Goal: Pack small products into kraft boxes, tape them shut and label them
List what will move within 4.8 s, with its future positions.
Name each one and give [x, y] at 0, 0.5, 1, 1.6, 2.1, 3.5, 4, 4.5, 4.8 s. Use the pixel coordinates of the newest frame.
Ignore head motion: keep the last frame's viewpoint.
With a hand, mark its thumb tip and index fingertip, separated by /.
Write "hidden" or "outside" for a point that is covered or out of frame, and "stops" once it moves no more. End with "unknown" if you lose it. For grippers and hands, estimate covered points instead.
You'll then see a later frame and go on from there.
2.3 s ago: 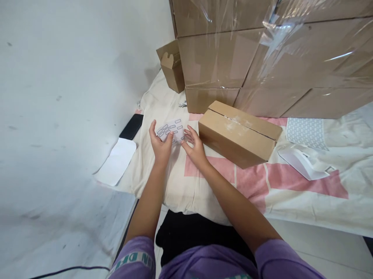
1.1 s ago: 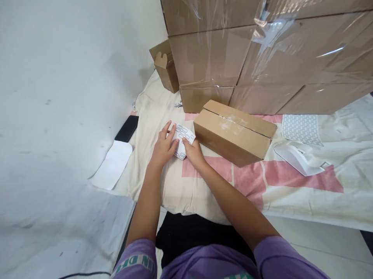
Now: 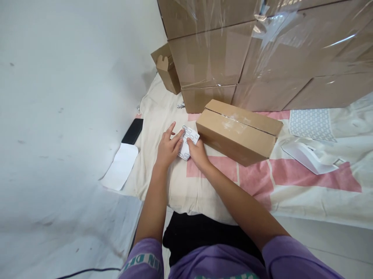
white sheet of small label stickers: [188, 142] [187, 143] [185, 140] [180, 145] [181, 129] [179, 131] stops
taped kraft cardboard box: [238, 132] [238, 132] [238, 132] [238, 132] [238, 132] [238, 132] [239, 127] [239, 124] [239, 122]
small white label sticker: hidden hidden hidden [172, 132] [176, 136] [279, 147] hidden hidden hidden
left hand: [182, 140]/[184, 130] [182, 141]/[186, 140] [178, 140]/[184, 143] [153, 132]/[170, 132] [159, 135]/[175, 133] [194, 137]/[190, 126] unknown
right hand: [187, 138]/[184, 134] [187, 137]/[183, 135] [186, 137]/[184, 133] [182, 140]/[182, 136] [179, 141]/[179, 131] [283, 147]/[278, 151] [266, 157]/[264, 161] [255, 158]/[253, 162] [256, 157]/[254, 161]

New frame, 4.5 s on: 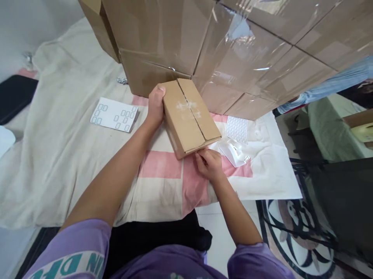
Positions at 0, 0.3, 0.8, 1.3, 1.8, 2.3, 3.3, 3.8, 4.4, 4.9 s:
right hand: [197, 155]/[195, 158] [198, 153]/[197, 157] [201, 150]/[201, 155] [200, 149]/[203, 154] [202, 148]/[208, 156] [202, 148]/[207, 156] [200, 148]/[211, 159] [193, 152]/[212, 163] [195, 154]/[208, 164] [203, 158]/[202, 155]

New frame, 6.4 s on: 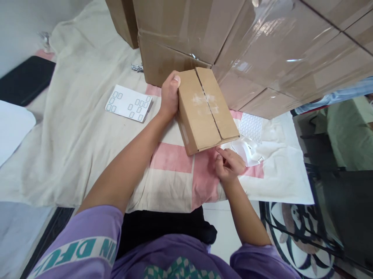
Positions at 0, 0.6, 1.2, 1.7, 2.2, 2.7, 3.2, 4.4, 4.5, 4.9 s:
left hand: [177, 73]/[179, 86] [179, 74]/[180, 85] [176, 73]/[180, 85] [184, 77]/[176, 88] [181, 83]/[181, 94] [175, 76]/[180, 92] [171, 75]/[178, 90] [178, 80]/[180, 91] [176, 79]/[180, 92] [176, 76]/[180, 91]
right hand: [219, 155]/[214, 150] [221, 155]/[216, 148] [218, 155]/[213, 151] [207, 159]/[203, 156] [228, 143]/[233, 136] [223, 148]/[223, 134] [222, 151]/[224, 134] [219, 151]/[225, 133] stops

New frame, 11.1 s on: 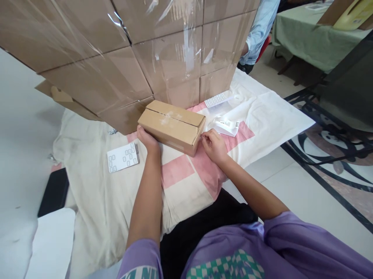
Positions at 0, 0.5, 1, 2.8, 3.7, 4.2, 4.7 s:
right hand: [203, 137]/[202, 138] [203, 137]/[201, 133] [197, 141]/[198, 126] [191, 147]/[200, 132] [191, 147]/[200, 126] [191, 147]/[200, 137] [191, 147]/[199, 129]

